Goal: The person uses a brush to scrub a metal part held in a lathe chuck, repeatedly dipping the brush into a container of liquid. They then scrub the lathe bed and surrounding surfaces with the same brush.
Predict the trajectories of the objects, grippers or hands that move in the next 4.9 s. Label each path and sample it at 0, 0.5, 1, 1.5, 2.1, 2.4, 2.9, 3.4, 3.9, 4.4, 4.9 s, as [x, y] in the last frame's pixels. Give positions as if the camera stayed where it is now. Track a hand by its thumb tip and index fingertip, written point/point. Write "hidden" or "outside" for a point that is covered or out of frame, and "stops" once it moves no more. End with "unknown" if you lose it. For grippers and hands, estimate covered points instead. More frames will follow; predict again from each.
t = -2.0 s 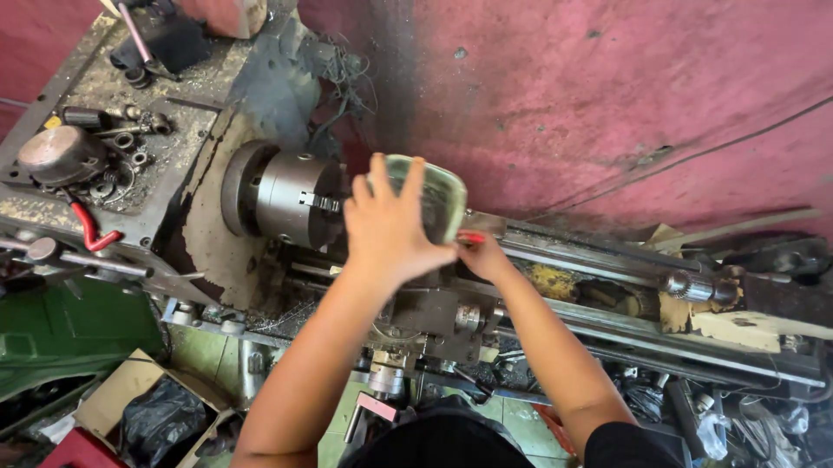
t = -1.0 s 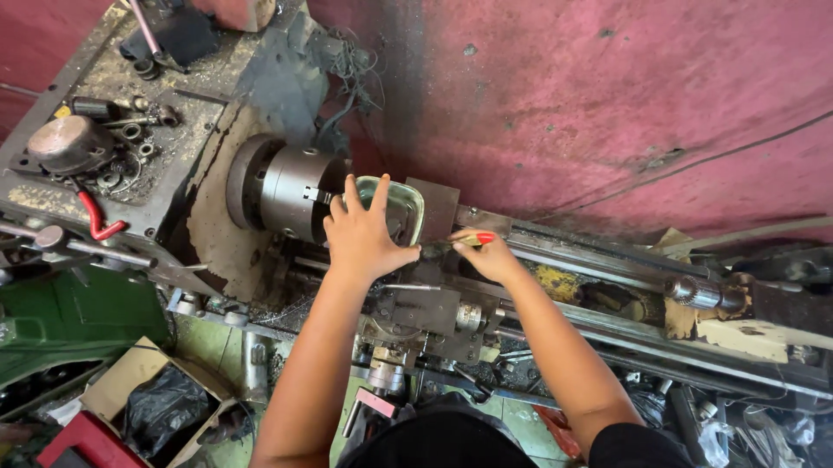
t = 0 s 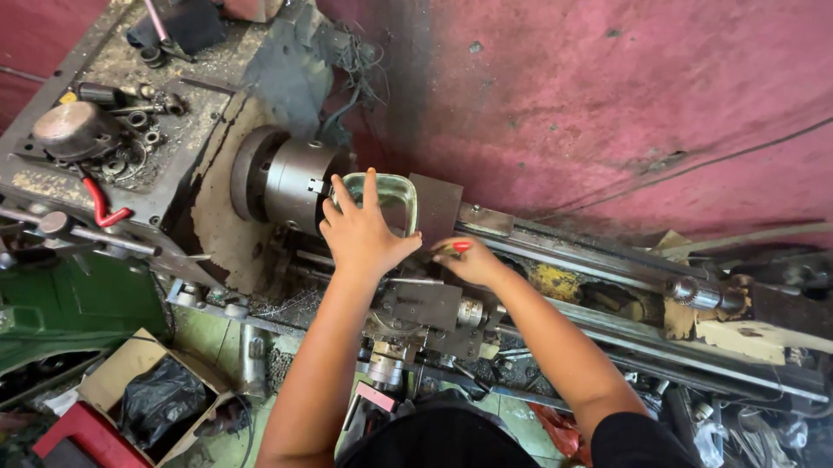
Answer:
small red-handled brush: [445, 251] [443, 236] [432, 258] [431, 239] [427, 194] [426, 187] [441, 187] [447, 172] [473, 154] [458, 162] [447, 176]
right hand: [435, 259]/[432, 246] [435, 249]/[429, 237] [435, 266]/[423, 260] [430, 245]/[422, 237] [424, 205]/[411, 191] [431, 200]/[416, 186] [442, 199]/[433, 186] [446, 180]/[442, 168] [471, 146]/[478, 147] [448, 172]/[447, 154] [444, 183]/[440, 171]

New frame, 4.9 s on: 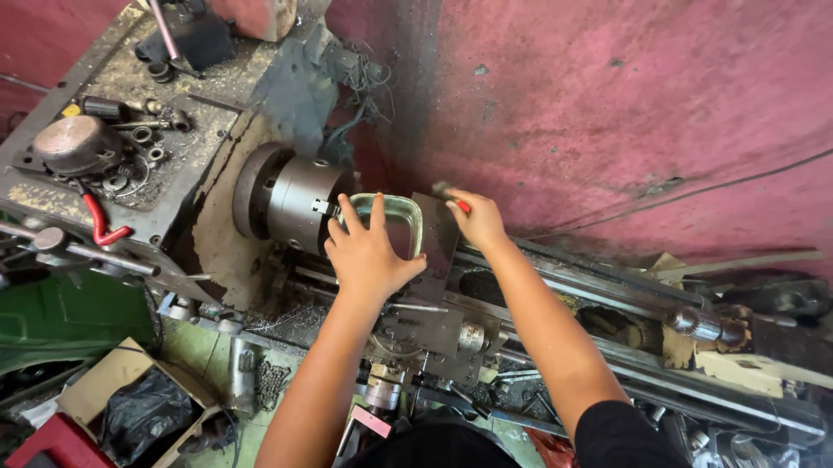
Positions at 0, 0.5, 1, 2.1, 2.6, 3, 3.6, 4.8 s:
small red-handled brush: [452, 198] [443, 255] [455, 191] [454, 185] [424, 276] [442, 198] [426, 279] [464, 221]
right hand: [448, 205]/[445, 193] [438, 264]/[432, 256] [455, 191]/[452, 185] [448, 195]/[449, 187] [423, 281]/[421, 274] [440, 206]/[437, 195] [425, 284]/[423, 279] [461, 230]/[460, 218]

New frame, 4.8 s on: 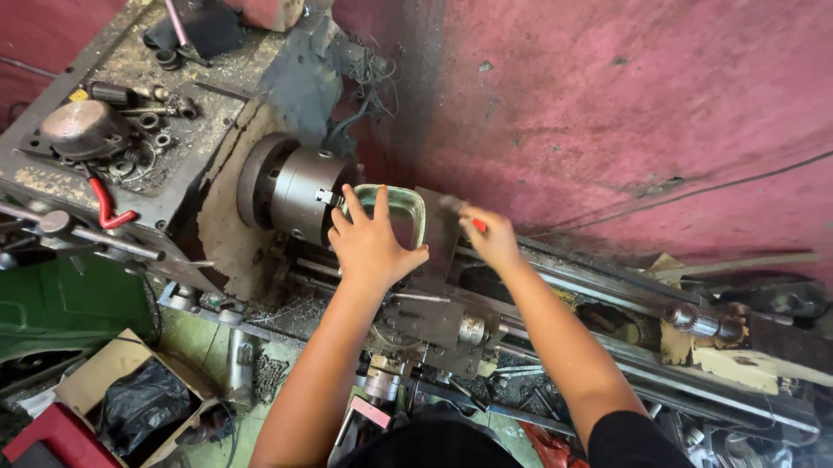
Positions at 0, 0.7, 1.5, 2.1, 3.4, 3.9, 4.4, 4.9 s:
small red-handled brush: [465, 214] [446, 281] [441, 278] [431, 240] [446, 238] [424, 277] [446, 245] [473, 263]
right hand: [462, 224]/[461, 212] [443, 290]/[438, 284] [447, 291]/[437, 281] [424, 250]/[418, 238] [444, 244]/[439, 234] [422, 285]/[414, 281] [451, 256]/[443, 242] [471, 264]/[465, 256]

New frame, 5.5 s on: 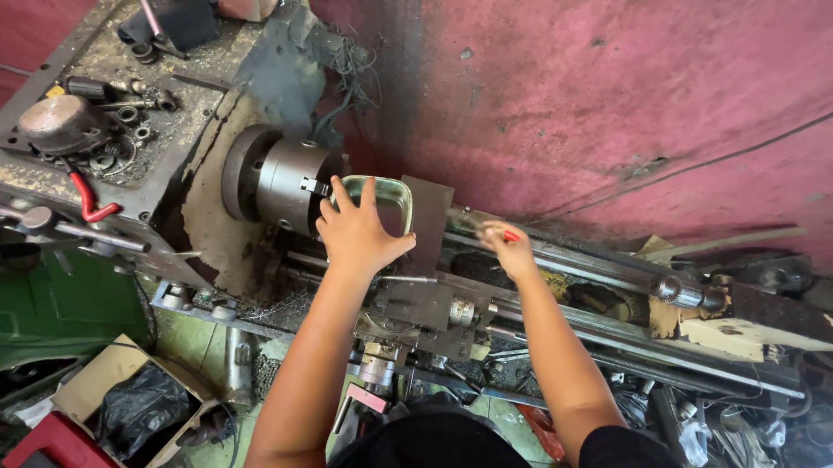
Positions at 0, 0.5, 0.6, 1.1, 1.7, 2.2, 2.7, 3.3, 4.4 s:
small red-handled brush: [492, 234] [475, 244] [472, 260] [484, 253] [471, 255] [468, 255] [466, 256] [472, 256] [468, 229]
right hand: [486, 229]/[485, 218] [467, 246]/[470, 233] [466, 270]/[467, 252] [485, 256]/[486, 243] [465, 256]/[462, 246] [462, 254]/[458, 244] [461, 257]/[456, 249] [470, 258]/[466, 251] [469, 229]/[464, 223]

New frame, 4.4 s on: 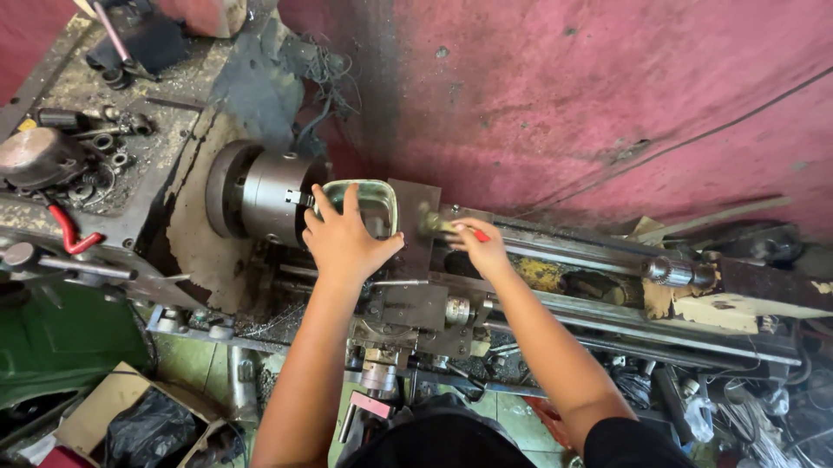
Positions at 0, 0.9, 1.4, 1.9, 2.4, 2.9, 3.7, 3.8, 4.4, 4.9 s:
small red-handled brush: [456, 227] [420, 216] [427, 191] [421, 194] [414, 234] [407, 192] [429, 235] [419, 226] [450, 244] [445, 249]
right hand: [457, 227]/[451, 222] [410, 220]/[406, 210] [429, 194]/[425, 188] [424, 194]/[423, 191] [411, 243]/[404, 234] [410, 204]/[403, 192] [429, 244]/[421, 233] [417, 236]/[411, 223] [444, 243]/[440, 241] [439, 252]/[434, 252]

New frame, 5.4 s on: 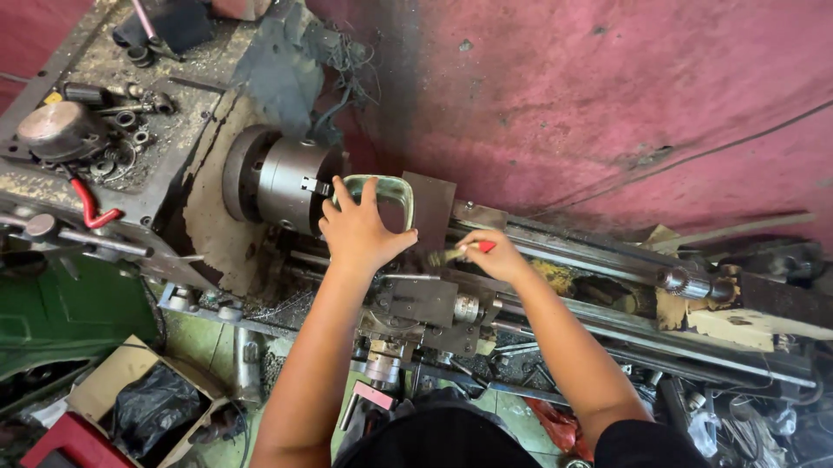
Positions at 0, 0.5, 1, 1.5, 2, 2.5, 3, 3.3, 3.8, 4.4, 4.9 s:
small red-handled brush: [462, 251] [462, 228] [483, 211] [458, 235] [469, 206] [456, 228] [456, 243] [465, 198] [461, 194] [454, 205] [435, 202]
right hand: [467, 253]/[460, 246] [462, 230]/[458, 224] [487, 216]/[484, 206] [462, 249]/[454, 236] [469, 209]/[467, 200] [457, 228]/[452, 221] [451, 242]/[445, 235] [467, 205]/[464, 194] [463, 206]/[461, 192] [455, 218]/[450, 204] [434, 220]/[427, 202]

